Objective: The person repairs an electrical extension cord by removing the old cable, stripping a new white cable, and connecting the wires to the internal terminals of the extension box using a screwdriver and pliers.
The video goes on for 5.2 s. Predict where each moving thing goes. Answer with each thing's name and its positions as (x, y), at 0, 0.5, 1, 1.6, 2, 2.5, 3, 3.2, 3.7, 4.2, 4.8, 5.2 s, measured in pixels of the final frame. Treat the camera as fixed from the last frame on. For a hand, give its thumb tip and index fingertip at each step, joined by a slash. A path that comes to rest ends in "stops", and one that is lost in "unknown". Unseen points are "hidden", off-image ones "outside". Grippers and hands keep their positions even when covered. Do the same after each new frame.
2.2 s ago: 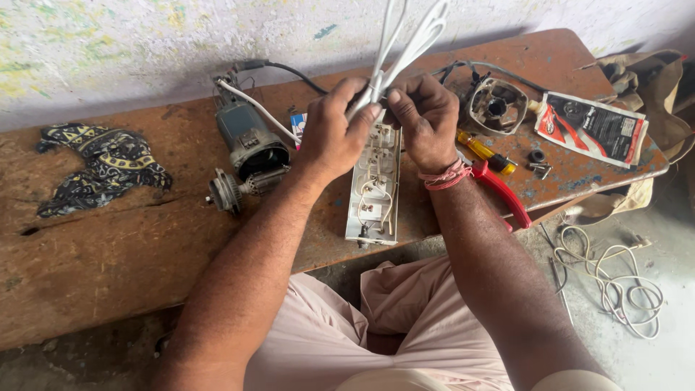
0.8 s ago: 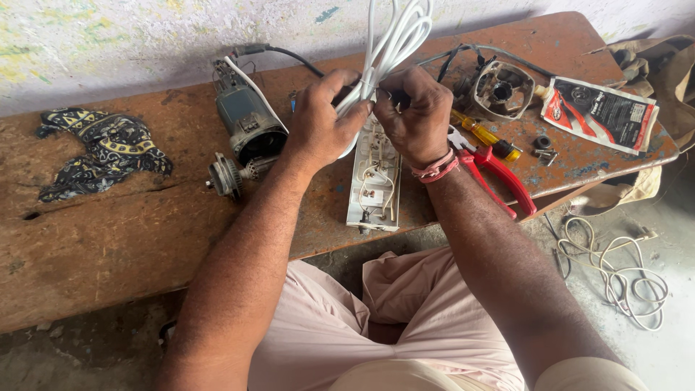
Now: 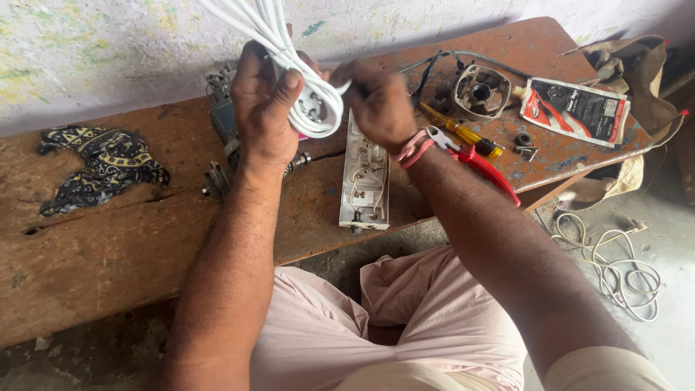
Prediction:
bundled white cable: (288, 60) (302, 75) (296, 81) (287, 76) (284, 79) (400, 127) (379, 167) (377, 178) (381, 182) (387, 188) (384, 194) (391, 195)
left hand: (299, 78)/(295, 41) (309, 80)/(311, 43) (285, 75)/(332, 61) (308, 86)/(314, 63) (306, 92)/(317, 64) (407, 152)/(408, 112) (382, 195)/(387, 179) (388, 200)/(394, 186) (378, 194)/(390, 178) (396, 215)/(407, 187) (390, 211)/(395, 203) (398, 215)/(401, 191)
right hand: (343, 84)/(335, 85) (373, 136)/(392, 130) (362, 183)/(374, 179) (381, 113)/(405, 110) (421, 156)/(427, 151) (427, 187)/(420, 175) (405, 205)/(412, 201) (401, 200)/(410, 200) (409, 216)/(418, 216) (407, 211)/(413, 205) (403, 222)/(408, 218) (402, 209)/(412, 200)

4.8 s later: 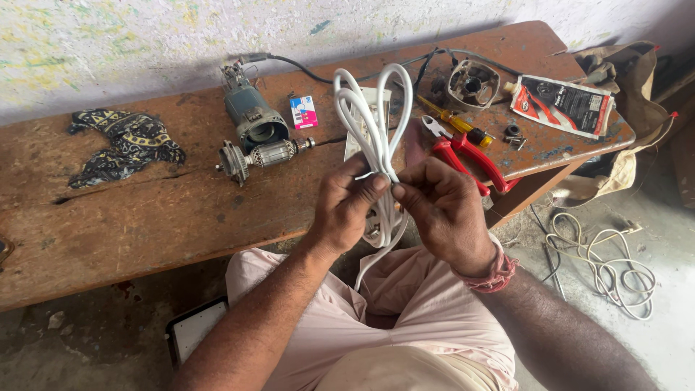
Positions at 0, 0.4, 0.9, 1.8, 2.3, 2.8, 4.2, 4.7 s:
bundled white cable: (380, 165) (386, 164) (380, 169) (335, 183) (321, 148) (323, 148) (299, 108) (297, 112)
left hand: (385, 179)/(390, 175) (392, 183)/(395, 163) (394, 197)/(388, 179) (321, 207)/(315, 189) (282, 151)/(276, 132) (306, 191)/(281, 162) (362, 220)/(365, 205) (337, 218)/(332, 204)
right hand: (397, 190)/(402, 187) (395, 175)/(404, 167) (460, 129)/(440, 142) (495, 169)/(479, 189) (509, 146)/(505, 138) (519, 92)/(517, 93) (395, 211)/(405, 189) (379, 210)/(385, 200)

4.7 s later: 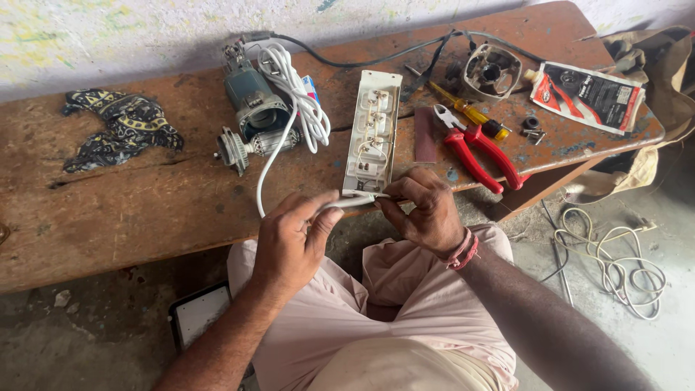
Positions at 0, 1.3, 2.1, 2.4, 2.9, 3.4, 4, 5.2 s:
open white extension box: (372, 133) (374, 114) stops
left hand: (337, 213)/(332, 197) (346, 200)/(332, 213) (358, 211)/(336, 197) (354, 207)/(343, 209) (349, 216)/(331, 203) (361, 198)/(350, 193) (356, 196)/(343, 198) (364, 130)/(365, 124)
right hand: (383, 203)/(390, 193) (377, 184)/(381, 179) (377, 185)/(380, 181) (377, 185)/(378, 179) (378, 185)/(382, 180) (379, 186)/(381, 181) (378, 185)/(381, 181) (394, 181)/(392, 173)

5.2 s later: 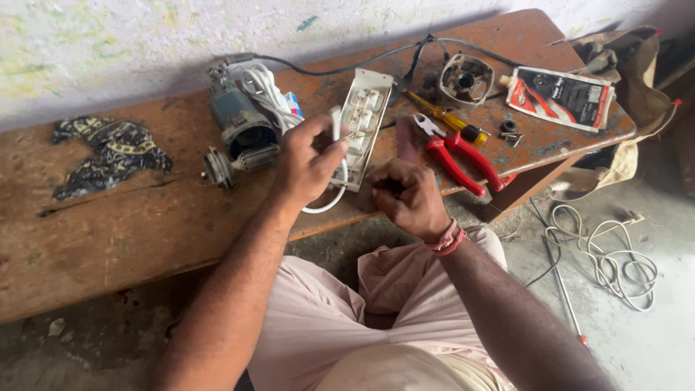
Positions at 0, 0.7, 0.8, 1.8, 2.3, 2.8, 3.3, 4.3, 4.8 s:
bundled white cable: (278, 106) (267, 110) (265, 109) (262, 110) (267, 108) (264, 108) stops
red-handled cutting pliers: (453, 151) (452, 137) (475, 93) (518, 135) (439, 157) (380, 179) (366, 150) (365, 158) (363, 160)
left hand: (343, 142)/(344, 136) (332, 149)/(326, 141) (330, 150)/(324, 142) (330, 151)/(326, 143) (321, 142)/(324, 131) (316, 140)/(320, 131) (312, 137)/(321, 131) (317, 141)/(327, 120) (317, 141)/(327, 122)
right hand: (376, 189)/(373, 181) (462, 149)/(462, 136) (508, 121)/(517, 111) (475, 169)/(482, 143) (450, 186)/(432, 157) (402, 209)/(386, 188) (381, 185)/(367, 151) (384, 186)/(374, 162) (375, 186)/(371, 160)

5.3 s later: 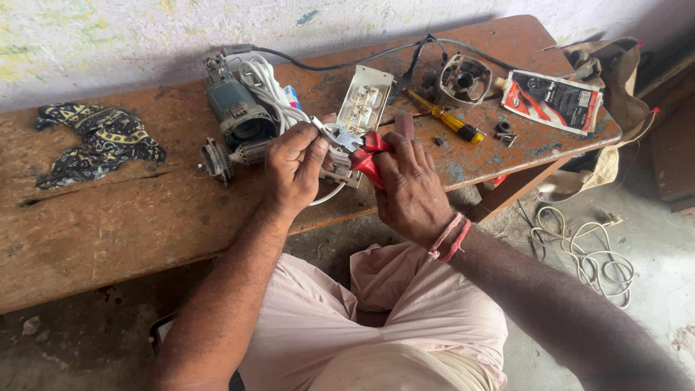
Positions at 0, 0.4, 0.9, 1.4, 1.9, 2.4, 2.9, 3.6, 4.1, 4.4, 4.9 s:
left hand: (326, 135)/(336, 121) (327, 136)/(337, 122) (326, 137)/(334, 123) (320, 137)/(327, 123) (323, 140)/(325, 129) (322, 138)/(327, 140) (326, 139)/(327, 144) (328, 141)/(329, 141) (329, 146)/(332, 136) (333, 145)/(333, 136) (339, 148)/(339, 135)
right hand: (379, 183)/(375, 152) (383, 187)/(374, 150) (388, 182)/(379, 158) (373, 187)/(380, 165) (374, 185)/(372, 152) (370, 184)/(370, 150) (385, 182)/(376, 152) (391, 185)/(383, 158) (374, 190)/(384, 167) (381, 187)/(382, 160) (386, 191)/(383, 154)

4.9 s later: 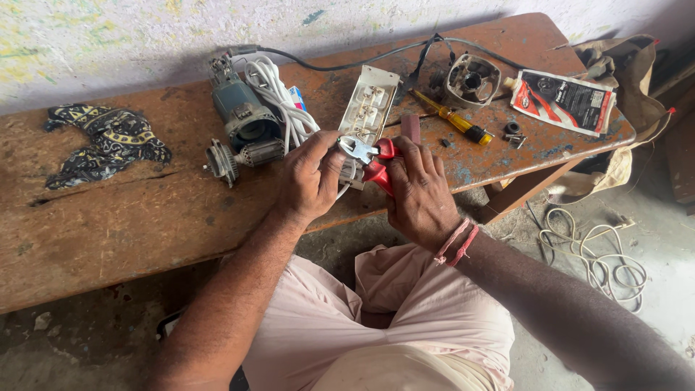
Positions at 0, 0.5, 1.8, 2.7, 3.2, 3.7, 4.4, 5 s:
red-handled cutting pliers: (380, 163) (382, 164) (381, 196) (444, 151) (460, 158) stops
left hand: (343, 150)/(344, 137) (342, 150)/(344, 136) (338, 150)/(342, 148) (339, 147)/(345, 138) (346, 130)/(348, 130) (367, 125)/(372, 128) (366, 126)/(364, 126) (360, 124)/(357, 125)
right hand: (391, 193)/(387, 156) (397, 188)/(390, 154) (386, 207)/(368, 211) (445, 180)/(455, 158) (391, 157)/(403, 131) (376, 129)/(377, 118) (376, 128)/(374, 123) (368, 130)/(375, 121)

